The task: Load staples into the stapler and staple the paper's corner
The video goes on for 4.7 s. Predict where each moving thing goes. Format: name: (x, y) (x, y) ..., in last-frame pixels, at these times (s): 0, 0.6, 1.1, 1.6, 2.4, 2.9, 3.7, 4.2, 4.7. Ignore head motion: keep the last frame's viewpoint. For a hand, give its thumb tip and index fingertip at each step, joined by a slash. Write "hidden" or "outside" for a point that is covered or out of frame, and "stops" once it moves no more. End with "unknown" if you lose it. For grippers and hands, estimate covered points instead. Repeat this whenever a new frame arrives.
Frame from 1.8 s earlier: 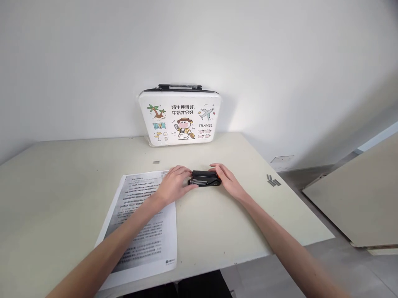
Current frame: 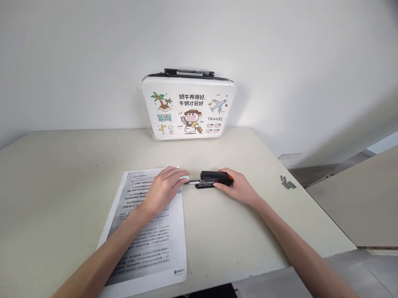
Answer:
black stapler with orange button: (215, 179) (215, 180) (214, 184) (211, 190) (209, 191) (210, 190) (213, 189) (212, 190) (202, 193)
printed paper sheets: (148, 227) (148, 227) (148, 227) (148, 227) (148, 227) (148, 226) (171, 234) (172, 240) (173, 241)
left hand: (188, 179)/(191, 176) (193, 183)/(196, 181) (189, 197)/(191, 193) (202, 206)/(200, 198) (201, 202)/(200, 191) (167, 171)/(161, 170) (180, 173)/(178, 171) (184, 217)/(192, 202) (194, 231)/(203, 209)
right hand: (215, 183)/(217, 178) (215, 183)/(216, 178) (217, 185)/(217, 177) (214, 194)/(211, 183) (212, 194)/(210, 184) (213, 194)/(213, 184) (212, 195)/(214, 185) (218, 179)/(212, 183) (189, 178)/(187, 181)

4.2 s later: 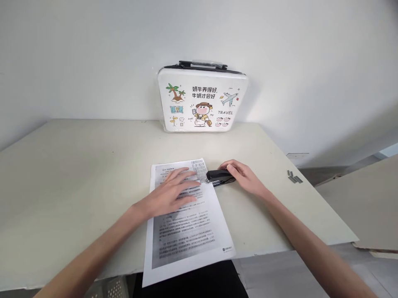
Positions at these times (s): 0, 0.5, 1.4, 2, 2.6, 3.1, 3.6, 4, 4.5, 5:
black stapler with orange button: (220, 176) (211, 178) (207, 180) (218, 173) (211, 178) (234, 188) (257, 192) stops
left hand: (195, 198)/(201, 186) (204, 211)/(212, 193) (205, 211)/(212, 193) (205, 209)/(212, 192) (202, 209)/(208, 191) (197, 207)/(203, 190) (157, 219)/(164, 195) (158, 229)/(164, 198) (163, 224)/(168, 194) (164, 223)/(168, 195)
right hand: (226, 166)/(221, 171) (200, 164)/(197, 168) (198, 168)/(196, 168) (200, 170)/(195, 166) (205, 166)/(200, 167) (234, 192)/(235, 184) (258, 196)/(259, 188) stops

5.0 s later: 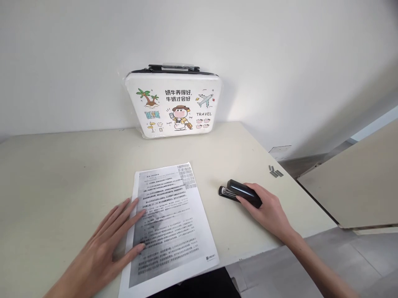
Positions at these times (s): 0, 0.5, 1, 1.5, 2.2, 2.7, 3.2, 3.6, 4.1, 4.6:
black stapler with orange button: (241, 194) (246, 192) (251, 189) (233, 183) (181, 179) (184, 179) (183, 180) (184, 179) (181, 181) (185, 176)
printed paper sheets: (168, 223) (190, 206) (230, 174) (236, 175) stops
left hand: (141, 245)/(145, 212) (171, 223)/(173, 195) (224, 187)/(216, 171) (187, 175)/(189, 168) (152, 168)/(157, 170) (151, 167)/(156, 171) (142, 166)/(149, 170) (142, 165)/(150, 170) (147, 171)/(162, 169) (149, 170)/(151, 168)
right hand: (241, 198)/(241, 190) (246, 196)/(248, 189) (252, 193)/(256, 185) (234, 187)/(236, 179) (177, 183)/(176, 176) (196, 169)/(188, 169) (192, 169)/(187, 169) (182, 184)/(182, 178) (185, 182)/(174, 189) (192, 180)/(179, 181)

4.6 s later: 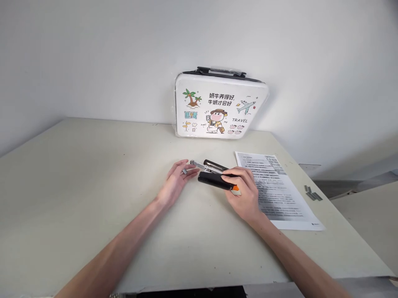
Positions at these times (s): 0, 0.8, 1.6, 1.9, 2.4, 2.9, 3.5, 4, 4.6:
black stapler with orange button: (218, 176) (220, 176) (186, 150) (183, 152) (184, 148) stops
single strip of staples: (185, 172) (188, 175) (176, 175) (175, 176) (191, 182) (259, 175) hidden hidden hidden
left hand: (188, 164)/(189, 162) (199, 179)/(201, 167) (178, 165)/(183, 164) (177, 164)/(182, 162) (194, 166)/(206, 174) (200, 165)/(216, 179) stops
right hand: (230, 182)/(221, 181) (222, 179)/(223, 177) (184, 155)/(187, 150) (184, 157)/(184, 148) (197, 183)/(194, 181) (265, 181)/(263, 182) (300, 182)/(299, 182) (277, 178)/(280, 171) (267, 185)/(269, 174)

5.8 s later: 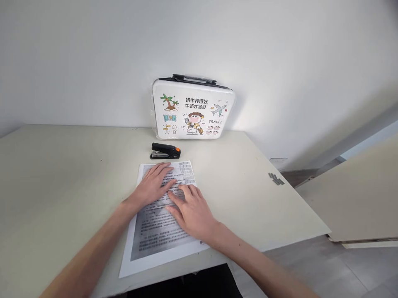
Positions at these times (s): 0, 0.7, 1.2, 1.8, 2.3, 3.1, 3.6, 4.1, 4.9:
black stapler with orange button: (165, 151) (165, 151) (165, 151) (165, 151) (165, 151) (168, 149) (214, 171) (221, 179) (217, 180)
left hand: (176, 180)/(175, 170) (144, 170)/(144, 162) (146, 171)/(145, 162) (146, 169)/(145, 160) (144, 167)/(143, 160) (166, 148)/(163, 144) (213, 173)/(211, 166) (215, 188)/(211, 165) (206, 185)/(206, 182)
right hand: (169, 207)/(168, 195) (205, 168)/(201, 171) (205, 169)/(201, 172) (206, 167)/(202, 170) (207, 168)/(202, 169) (209, 169)/(203, 170) (229, 158)/(223, 161) (228, 163)/(222, 166) (223, 165)/(219, 168)

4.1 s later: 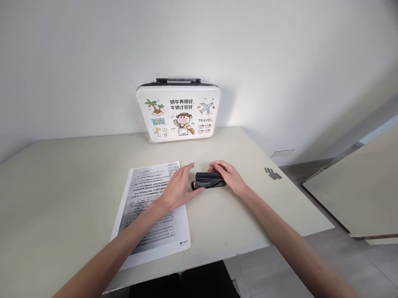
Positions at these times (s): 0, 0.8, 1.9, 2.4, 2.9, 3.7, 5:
left hand: (203, 189)/(198, 167) (194, 187)/(194, 184) (180, 190)/(179, 188) (176, 195)/(175, 173) (179, 196)/(178, 180) (175, 192)/(174, 172) (167, 207)/(170, 188)
right hand: (214, 163)/(210, 167) (210, 166)/(208, 168) (209, 167)/(209, 171) (209, 168)/(209, 171) (209, 168)/(209, 171) (260, 178)/(270, 167) (219, 169)/(218, 164)

